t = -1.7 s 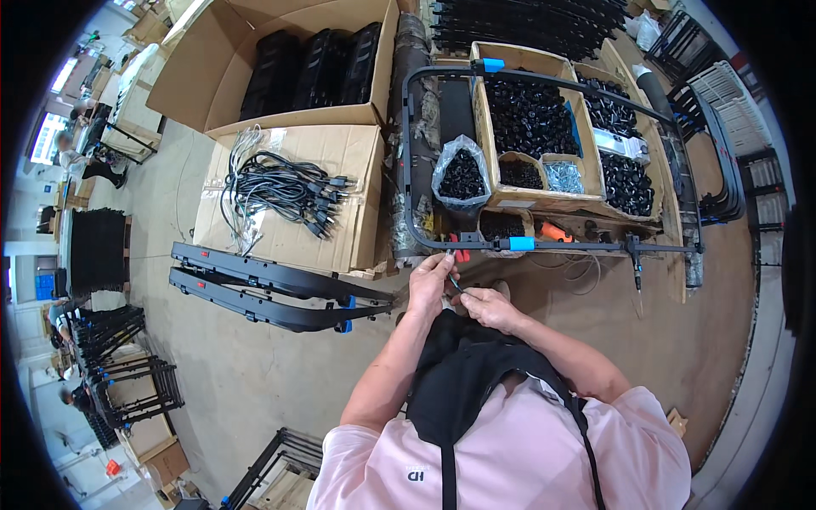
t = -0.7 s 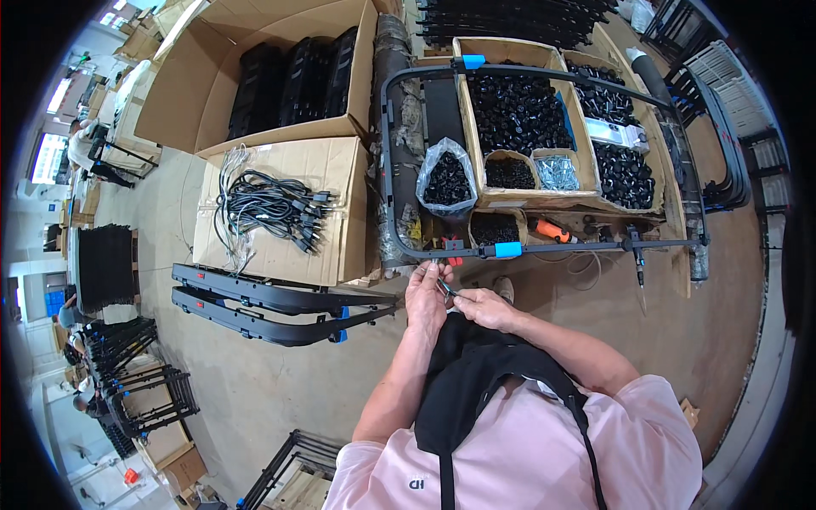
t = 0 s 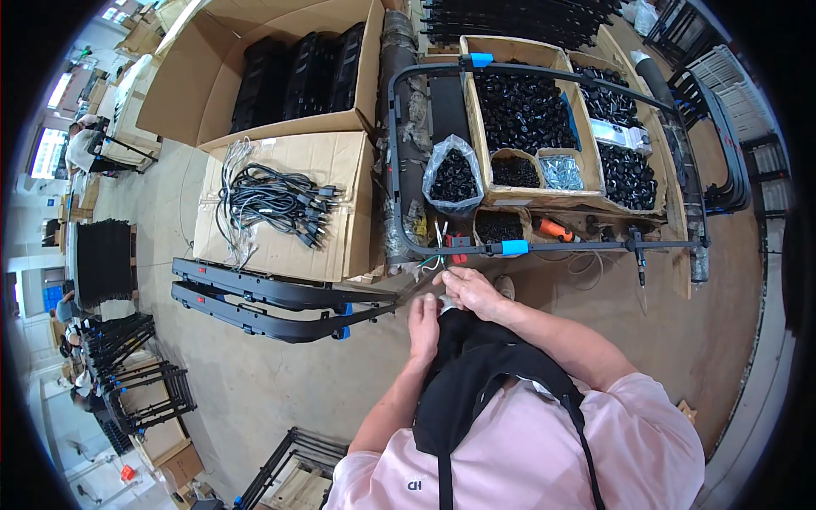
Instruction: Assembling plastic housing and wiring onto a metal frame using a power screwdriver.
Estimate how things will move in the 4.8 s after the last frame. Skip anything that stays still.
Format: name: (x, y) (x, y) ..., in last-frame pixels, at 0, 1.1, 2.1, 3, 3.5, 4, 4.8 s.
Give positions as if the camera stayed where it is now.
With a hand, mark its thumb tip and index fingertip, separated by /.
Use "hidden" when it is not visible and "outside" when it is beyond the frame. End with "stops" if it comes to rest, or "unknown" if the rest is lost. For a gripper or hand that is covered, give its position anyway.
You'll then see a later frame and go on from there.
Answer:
black power cord: (436, 283) (444, 269) (425, 237) (433, 232) (437, 233) (426, 219) (441, 252)
left hand: (431, 298)/(438, 299) (444, 289)/(453, 285) (440, 262)/(448, 268) (445, 261)/(450, 264) stops
right hand: (443, 274)/(436, 285) (454, 188)/(451, 195) (403, 195)/(413, 204) (457, 173)/(456, 169) (451, 165)/(451, 162) (432, 252)/(426, 240) (469, 285)/(465, 285)

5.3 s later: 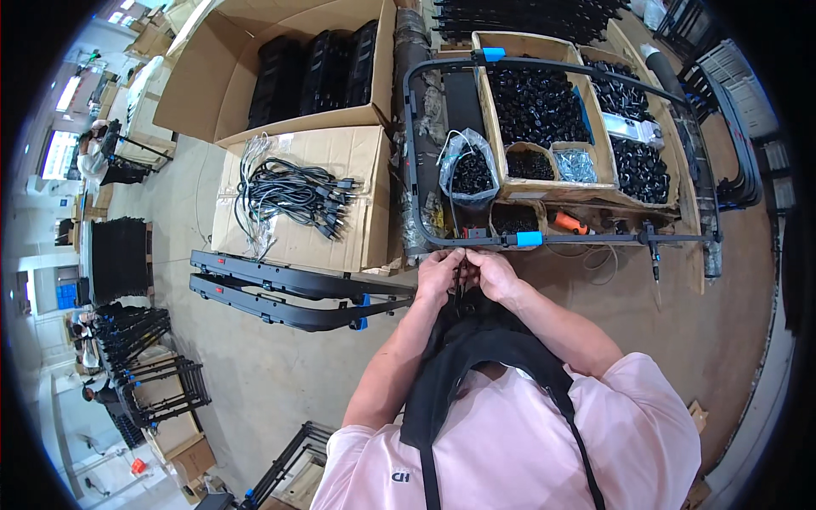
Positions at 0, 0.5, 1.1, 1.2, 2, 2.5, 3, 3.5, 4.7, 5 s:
red-handled pliers: (469, 235) (469, 235) (469, 235) (469, 235) (469, 235) (469, 235) (469, 235) (478, 233) (473, 286) (477, 285)
left hand: (459, 250)/(459, 254) (460, 255)/(467, 266) (456, 266)/(456, 257) (456, 267)/(458, 259) (457, 266)/(465, 266) (457, 266)/(464, 268) (454, 266)/(461, 270) (461, 269)/(467, 272) (457, 263)/(464, 268) (458, 263)/(462, 267)
right hand: (467, 251)/(460, 254) (468, 261)/(463, 264) (453, 260)/(451, 256) (456, 261)/(453, 255) (459, 264)/(449, 260) (457, 264)/(451, 260) (471, 282)/(471, 270) (473, 236)/(482, 234) (488, 309)/(490, 271) (490, 307)/(489, 269)

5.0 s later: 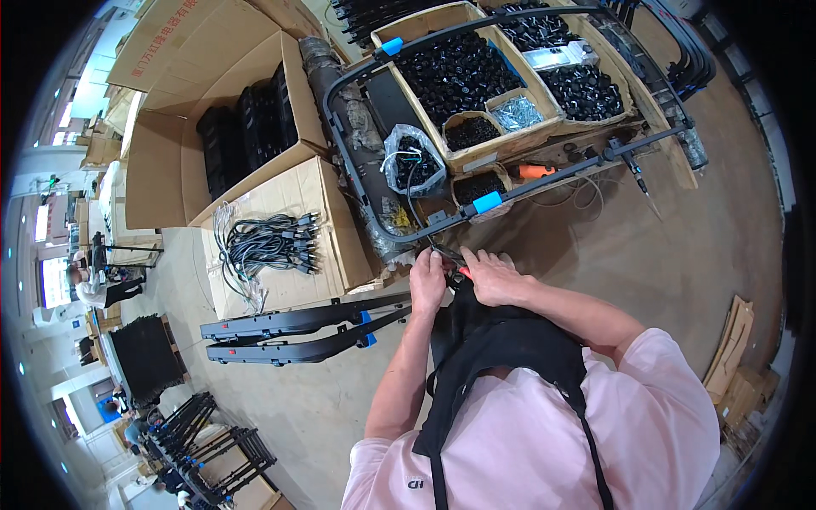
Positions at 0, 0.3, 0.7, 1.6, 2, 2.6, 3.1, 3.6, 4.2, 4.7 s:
black power cord: (432, 246) (427, 245) (423, 243) (409, 246) (417, 247) (422, 254) (425, 252) stops
red-handled pliers: (459, 266) (459, 268) (461, 269) (439, 271) (434, 270) (449, 266) (480, 259) (456, 222) (441, 222) (441, 222)
left hand: (435, 252)/(442, 255) (429, 249)/(440, 253) (423, 242)/(434, 247) (420, 207)/(405, 210) (423, 200)/(413, 207) (421, 202)/(411, 211) (414, 201)/(406, 213) (420, 198)/(405, 177) (292, 132)/(292, 136) (298, 116)/(288, 120)
right hand: (481, 283)/(467, 247) (479, 290)/(464, 247) (475, 293)/(462, 241) (455, 289)/(439, 247) (445, 288)/(441, 246) (448, 291)/(441, 250) (481, 281)/(486, 276) (447, 235)/(446, 225) (505, 253)/(505, 236) (526, 244)/(529, 228)

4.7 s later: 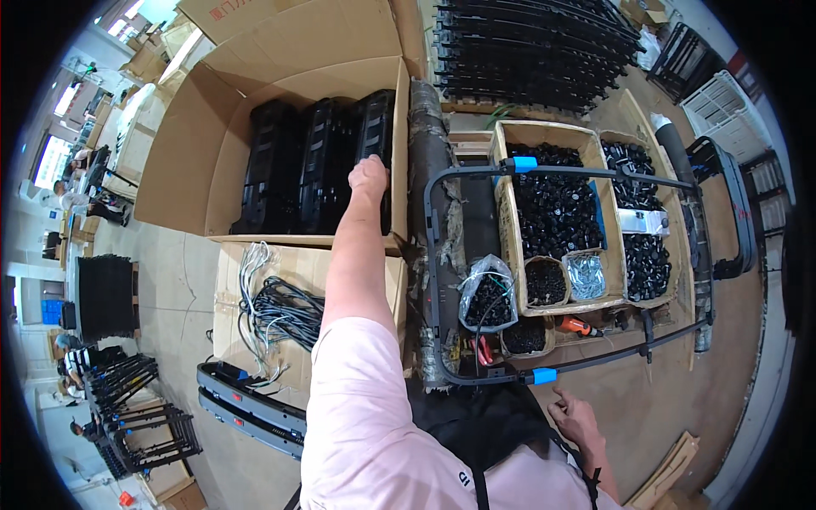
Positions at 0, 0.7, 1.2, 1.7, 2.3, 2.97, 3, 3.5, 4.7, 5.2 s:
black vented plastic housing: (375, 143) (416, 221) (462, 281) (462, 282) (459, 290) stops
orange power screwdriver: (578, 326) (578, 326) (578, 326) (578, 326) (578, 326) (578, 326) (578, 326) (573, 326) (610, 376) (657, 417)
handful of small black screws: hidden hidden hidden hidden hidden hidden hidden hidden (521, 337) (519, 365)
left hand: (378, 169)/(365, 166) (373, 214)/(367, 191) (412, 330)/(405, 313) (443, 349)/(425, 330) (456, 373)/(446, 362) (522, 338)/(508, 322) (523, 340)/(509, 321) (523, 339)/(519, 329) (523, 323)/(529, 322) (517, 344)/(522, 342)
right hand: (553, 408)/(557, 390) (539, 305)/(530, 280) (486, 309)/(484, 297) (480, 308)/(480, 295) (541, 319)/(535, 306) (569, 377)/(564, 381) (567, 372)/(562, 376) (560, 317)/(554, 322) (601, 373)/(597, 362) (625, 413)/(641, 389)

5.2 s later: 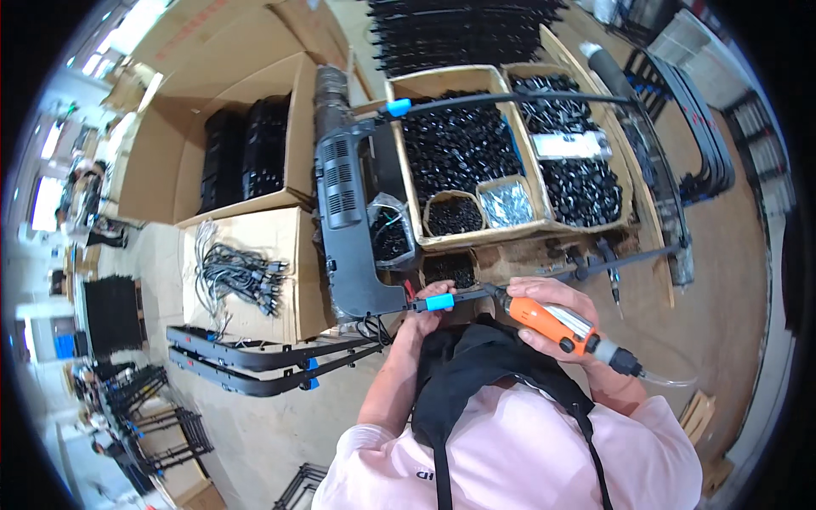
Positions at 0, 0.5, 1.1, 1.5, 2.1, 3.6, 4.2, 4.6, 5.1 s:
orange power screwdriver: (553, 326) (504, 286) (497, 278) (452, 252) (364, 225) (307, 199) (328, 193) (423, 232) (498, 274)
handful of small black screws: (446, 304) (441, 335) (434, 333) (405, 281) (372, 258) (372, 237) (380, 247) (413, 281) (449, 329)
left hand: (444, 283)/(452, 283) (437, 316)/(446, 315) (424, 310)/(439, 300) (384, 256)/(402, 257) (357, 238)/(370, 231) (356, 224)/(368, 217) (365, 230)/(380, 226) (403, 258)/(419, 252) (439, 304)/(447, 303)
right hand: (527, 331)/(532, 293) (486, 301)/(476, 261) (479, 290)/(470, 246) (441, 266)/(436, 217) (371, 242)/(366, 203) (317, 217)/(313, 200) (328, 212)/(324, 179) (419, 246)/(419, 207) (489, 285)/(484, 247)

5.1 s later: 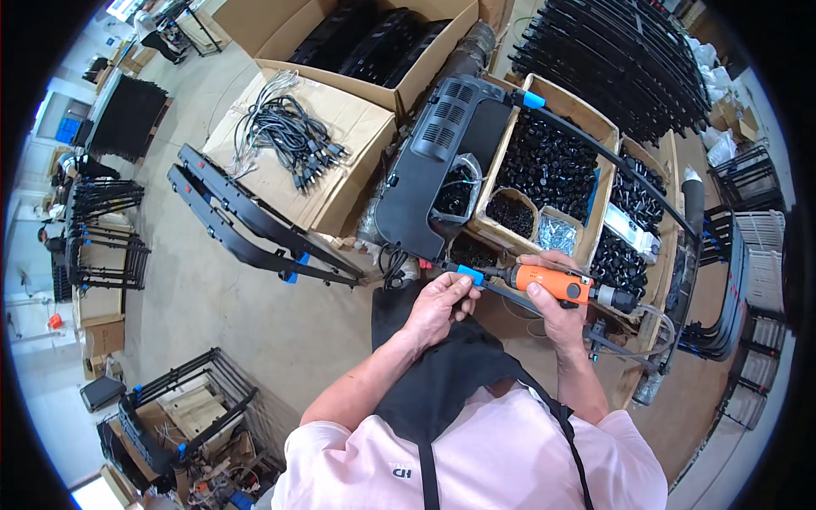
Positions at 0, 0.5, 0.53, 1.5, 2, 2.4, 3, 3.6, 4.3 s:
orange power screwdriver: (553, 283) (532, 295) (529, 296) (478, 293) (461, 280) (463, 281) (453, 275) (418, 255) (431, 248)
handful of small black screws: (459, 305) (441, 299) (440, 299) (427, 305) (422, 299) (420, 293) (415, 282) (413, 285) (398, 273)
left hand: (465, 278)/(471, 281) (443, 270)/(453, 278) (441, 268)/(451, 278) (435, 280)/(442, 289) (428, 275)/(439, 281) (425, 264)/(431, 276) (413, 253)/(425, 261) (413, 262)/(425, 267) (400, 247)/(412, 253)
right hand: (532, 287)/(545, 254) (508, 301)/(522, 267) (505, 301)/(520, 267) (452, 291)/(467, 262) (439, 283)/(445, 262) (439, 283)/(452, 252) (426, 281)/(436, 248) (399, 261)/(403, 235) (404, 256)/(417, 219)

